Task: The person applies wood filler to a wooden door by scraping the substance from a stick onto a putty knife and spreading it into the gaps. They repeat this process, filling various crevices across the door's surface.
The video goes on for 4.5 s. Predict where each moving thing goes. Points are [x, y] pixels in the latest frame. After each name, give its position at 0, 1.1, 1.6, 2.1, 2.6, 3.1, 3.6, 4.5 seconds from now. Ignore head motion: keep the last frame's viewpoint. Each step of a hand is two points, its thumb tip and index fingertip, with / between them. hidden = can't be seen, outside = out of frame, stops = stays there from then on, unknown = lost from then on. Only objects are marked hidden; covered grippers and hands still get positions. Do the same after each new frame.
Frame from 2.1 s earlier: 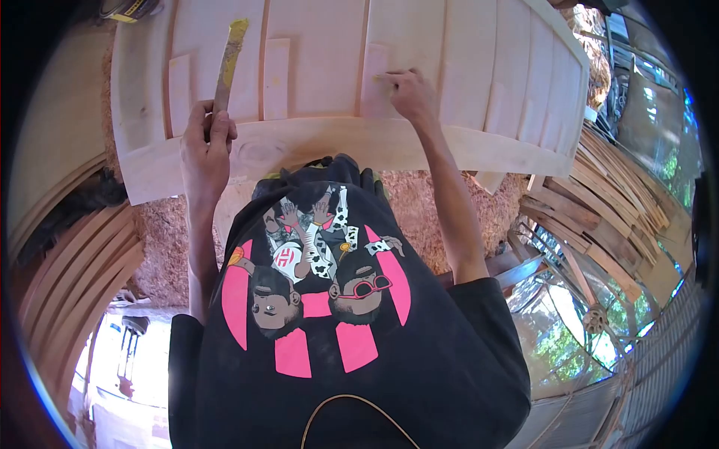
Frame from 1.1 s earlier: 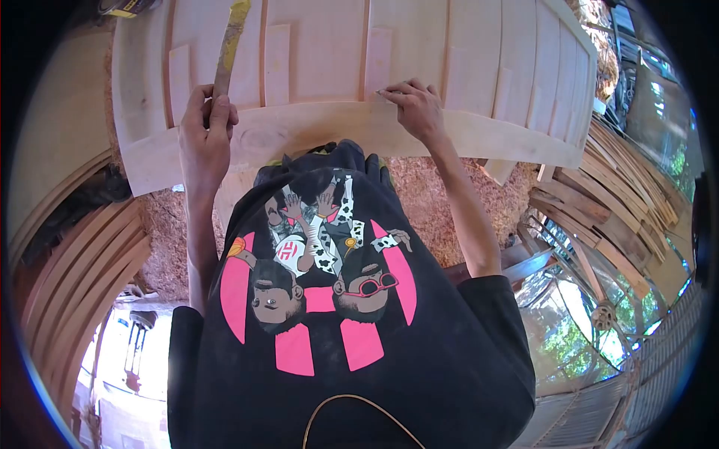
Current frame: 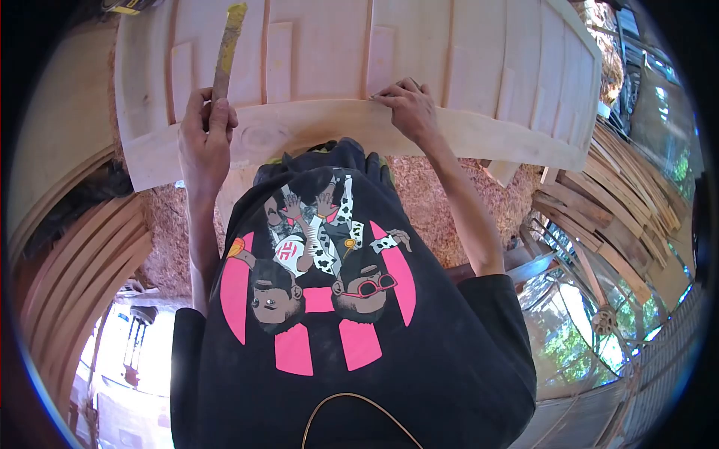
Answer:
wooden stick with yellow filler: [225, 66] [235, 59] [234, 73] [227, 74] [230, 90] [231, 97] [240, 102] [338, 84]
dark flat putty knife: [388, 94] [408, 85] [398, 89] [412, 79] [403, 83] [401, 79] [403, 84] [417, 92]
left hand: [222, 99]/[226, 102] [232, 96]/[235, 98] [234, 108]/[237, 109] [229, 110]/[231, 112] [234, 124]/[237, 125] [238, 132]/[242, 134] [249, 135]/[252, 136] [333, 122]/[342, 128]
right hand: [396, 102]/[380, 99] [410, 108]/[393, 99] [406, 99]/[388, 94] [410, 103]/[395, 95] [407, 109]/[389, 100] [408, 97]/[391, 93] [411, 94]/[392, 91] [408, 129]/[397, 101]

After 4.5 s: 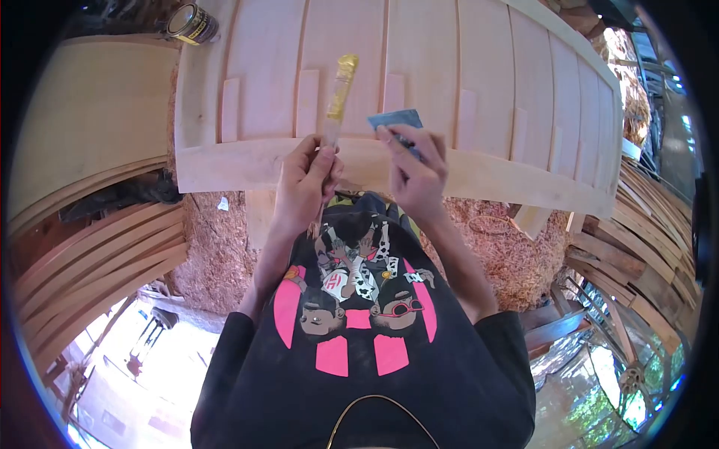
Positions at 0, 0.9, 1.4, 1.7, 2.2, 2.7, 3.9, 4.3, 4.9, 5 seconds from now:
wooden stick with yellow filler: [334, 117] [323, 113] [299, 132] [284, 138] [280, 142] [273, 144] stops
dark flat putty knife: [397, 122] [460, 156] [448, 131] [436, 131] [428, 130] [425, 133] [423, 104] stops
left hand: [329, 145]/[338, 151] [313, 141]/[318, 140] [296, 160]/[303, 159] [284, 165]/[290, 163] [281, 169]/[287, 167] [275, 171]/[282, 170] [273, 172]/[278, 168] stops
right hand: [394, 155]/[377, 129] [467, 161]/[466, 138] [450, 141]/[440, 127] [438, 137]/[427, 128] [428, 140]/[419, 133] [432, 135]/[419, 129] [425, 112]/[413, 105] [435, 107]/[424, 100] [433, 111]/[421, 104] [432, 115]/[421, 108]

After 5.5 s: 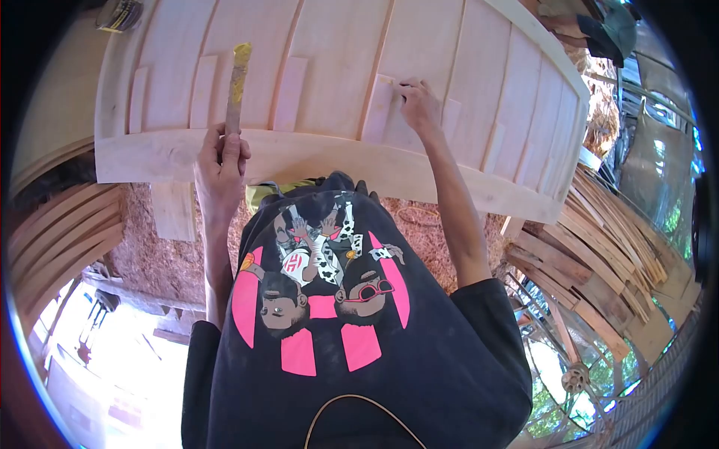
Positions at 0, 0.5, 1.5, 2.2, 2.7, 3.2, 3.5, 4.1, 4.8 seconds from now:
wooden stick with yellow filler: [235, 102] [233, 102] [228, 103] [230, 103] [271, 93] [275, 65] [295, 80] [251, 104] [244, 106]
dark flat putty knife: [403, 89] [414, 88] [406, 91] [401, 85] [313, 80] [329, 73] [329, 97] [386, 129] [386, 128]
left hand: [234, 133]/[241, 130] [232, 133]/[239, 132] [228, 135]/[235, 132] [229, 135]/[236, 132] [266, 117]/[276, 123] [267, 95]/[276, 99] [283, 104]/[286, 104] [247, 127]/[252, 127] [241, 131]/[246, 128]
right hand: [408, 95]/[396, 89] [413, 97]/[403, 89] [406, 100]/[396, 92] [407, 89]/[396, 83] [321, 113]/[300, 87] [348, 101]/[330, 70] [336, 111]/[319, 84] [390, 138]/[378, 125] [382, 147]/[368, 140]

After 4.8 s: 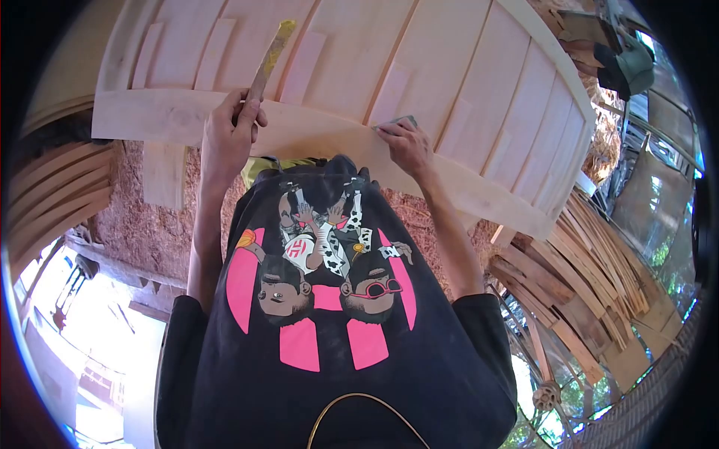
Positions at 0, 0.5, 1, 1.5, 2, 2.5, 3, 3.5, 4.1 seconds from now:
wooden stick with yellow filler: [263, 74] [258, 76] [259, 72] [263, 74] [260, 71] [284, 65] [385, 67] [393, 67] [336, 54]
dark flat putty knife: [401, 122] [394, 122] [403, 117] [406, 121] [403, 120] [426, 112] [435, 133] [438, 131] [454, 115]
left hand: [256, 99]/[261, 98] [250, 103]/[257, 105] [250, 101]/[258, 102] [254, 101]/[260, 101] [251, 99]/[260, 101] [273, 94]/[279, 97] [357, 88]/[370, 63] [357, 85]/[381, 58] [312, 85]/[320, 53]
right hand: [393, 140]/[381, 131] [393, 137]/[379, 130] [393, 133]/[379, 130] [403, 145]/[390, 135] [404, 135]/[389, 128] [426, 121]/[418, 104] [450, 139]/[447, 118] [444, 137]/[445, 113] [453, 118]/[453, 103]

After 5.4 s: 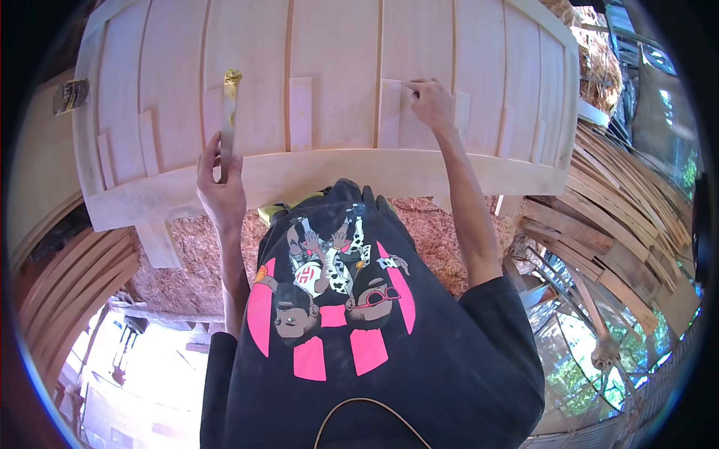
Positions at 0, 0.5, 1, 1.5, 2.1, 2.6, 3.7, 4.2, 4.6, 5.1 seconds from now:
wooden stick with yellow filler: [228, 125] [228, 122] [229, 123] [230, 117] [234, 121] [235, 117] [266, 110] [260, 119] [276, 111] [296, 120]
dark flat putty knife: [413, 89] [415, 90] [411, 104] [403, 115] [395, 108] [400, 105] [389, 80] [395, 81] [346, 99] [330, 102]
left hand: [236, 154]/[218, 133] [236, 155]/[219, 132] [236, 156]/[220, 133] [238, 151]/[222, 127] [241, 151]/[224, 130] [242, 148]/[224, 126] [269, 143]/[257, 117] [266, 152]/[253, 126] [275, 140]/[270, 117] [290, 148]/[292, 126]
right hand: [417, 94]/[406, 85] [415, 95]/[403, 89] [413, 108]/[399, 100] [404, 122]/[392, 114] [401, 113]/[390, 107] [402, 116]/[389, 108] [394, 87]/[383, 72] [394, 85]/[393, 81] [350, 108]/[332, 88] [327, 143]/[307, 118]

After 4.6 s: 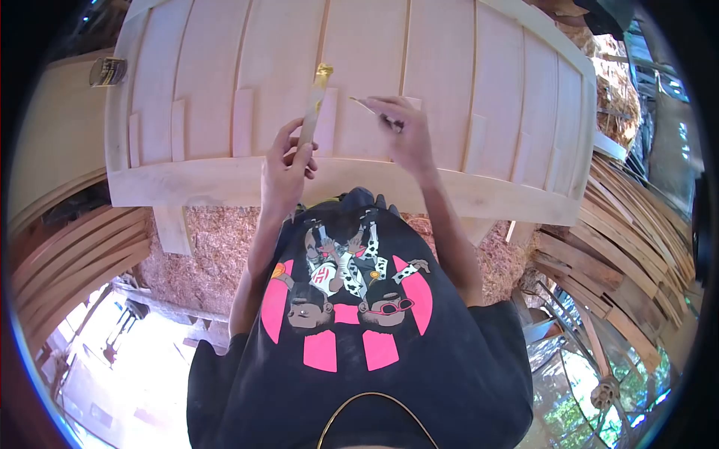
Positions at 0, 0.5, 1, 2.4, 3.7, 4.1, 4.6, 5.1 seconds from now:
wooden stick with yellow filler: [311, 117] [329, 128] [313, 113] [275, 121] [274, 121] [273, 119] [278, 118] [347, 123]
dark flat putty knife: [379, 113] [363, 114] [343, 118] [418, 156] [426, 150] [426, 147] [425, 152] [379, 104]
left hand: [308, 144]/[305, 122] [322, 153]/[325, 134] [311, 147]/[301, 120] [280, 151]/[267, 130] [280, 150]/[269, 128] [278, 149]/[266, 126] [283, 148]/[272, 125] [344, 141]/[344, 119]
right hand: [381, 123]/[366, 102] [357, 153]/[341, 127] [362, 141]/[341, 116] [422, 167]/[408, 158] [428, 171]/[413, 162] [429, 163]/[415, 157] [428, 160]/[414, 159] [374, 141]/[360, 116]

